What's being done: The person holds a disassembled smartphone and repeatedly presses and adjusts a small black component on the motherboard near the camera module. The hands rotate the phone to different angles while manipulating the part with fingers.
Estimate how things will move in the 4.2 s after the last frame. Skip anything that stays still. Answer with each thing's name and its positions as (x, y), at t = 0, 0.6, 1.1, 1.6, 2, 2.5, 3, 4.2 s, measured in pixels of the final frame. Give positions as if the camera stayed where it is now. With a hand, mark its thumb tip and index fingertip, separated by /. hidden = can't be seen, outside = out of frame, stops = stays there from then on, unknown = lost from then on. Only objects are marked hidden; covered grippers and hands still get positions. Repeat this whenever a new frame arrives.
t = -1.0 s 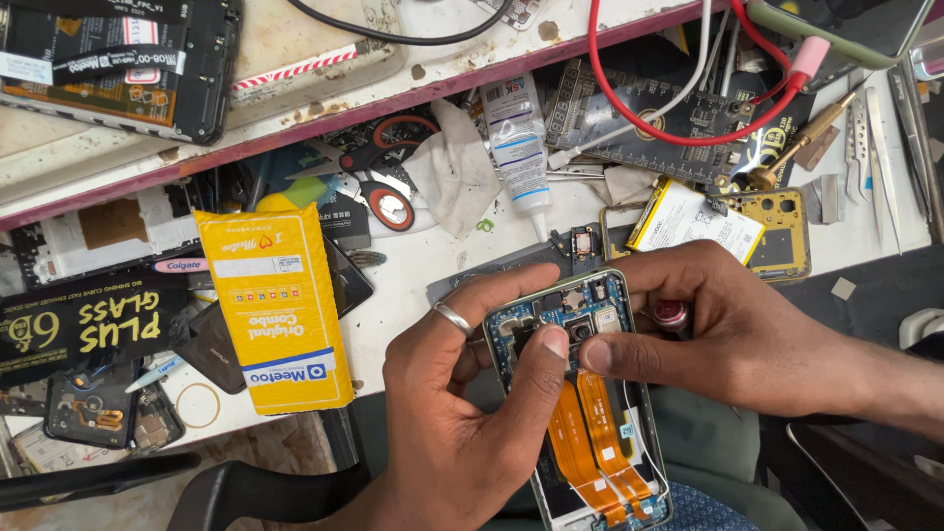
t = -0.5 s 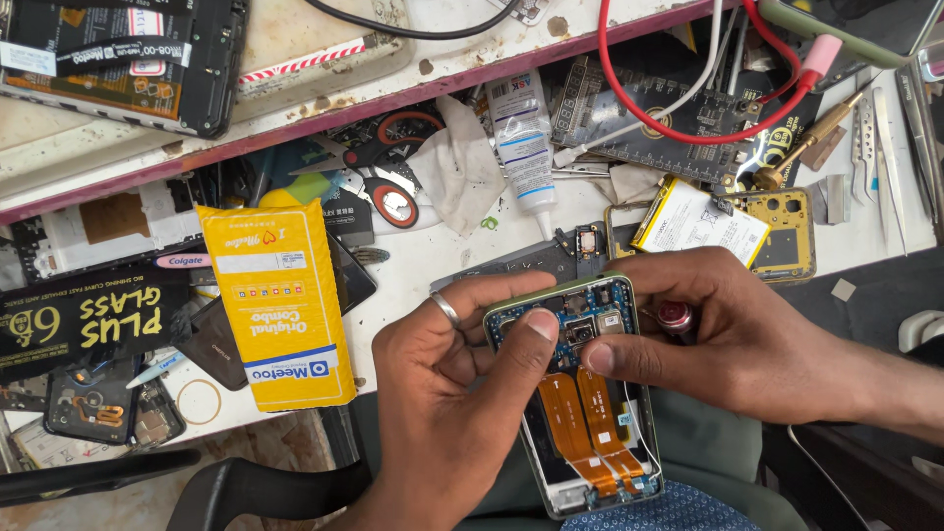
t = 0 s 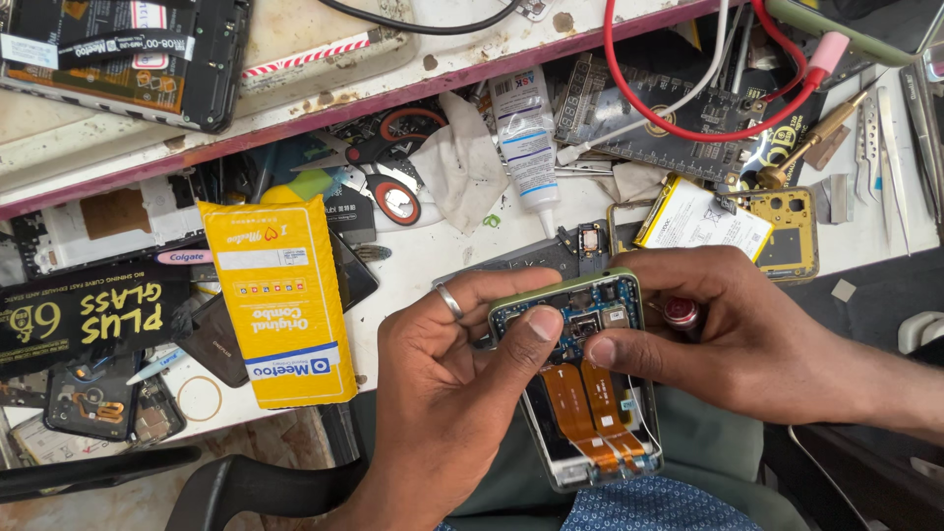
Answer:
disassembled smartphone with orange flex cables: (575, 381) (576, 378) (575, 387) (563, 406) (577, 404) (573, 393) (574, 383) (415, 300)
small screwdriver with red cap: (680, 313) (677, 308) (673, 313) (657, 341) (660, 328) (665, 322) (669, 309) (744, 208)
left hand: (549, 322)/(554, 285) (547, 318)/(554, 278) (550, 329)/(551, 285) (545, 321)/(540, 289) (545, 333)/(550, 282) (532, 322)/(515, 242) (546, 335)/(546, 280) (239, 193)/(449, 183)
right hand: (599, 355)/(577, 325) (598, 353)/(584, 329) (593, 354)/(580, 337) (594, 397)/(580, 375) (585, 366)/(583, 375) (587, 359)/(583, 360) (598, 336)/(589, 338) (648, 193)/(651, 215)

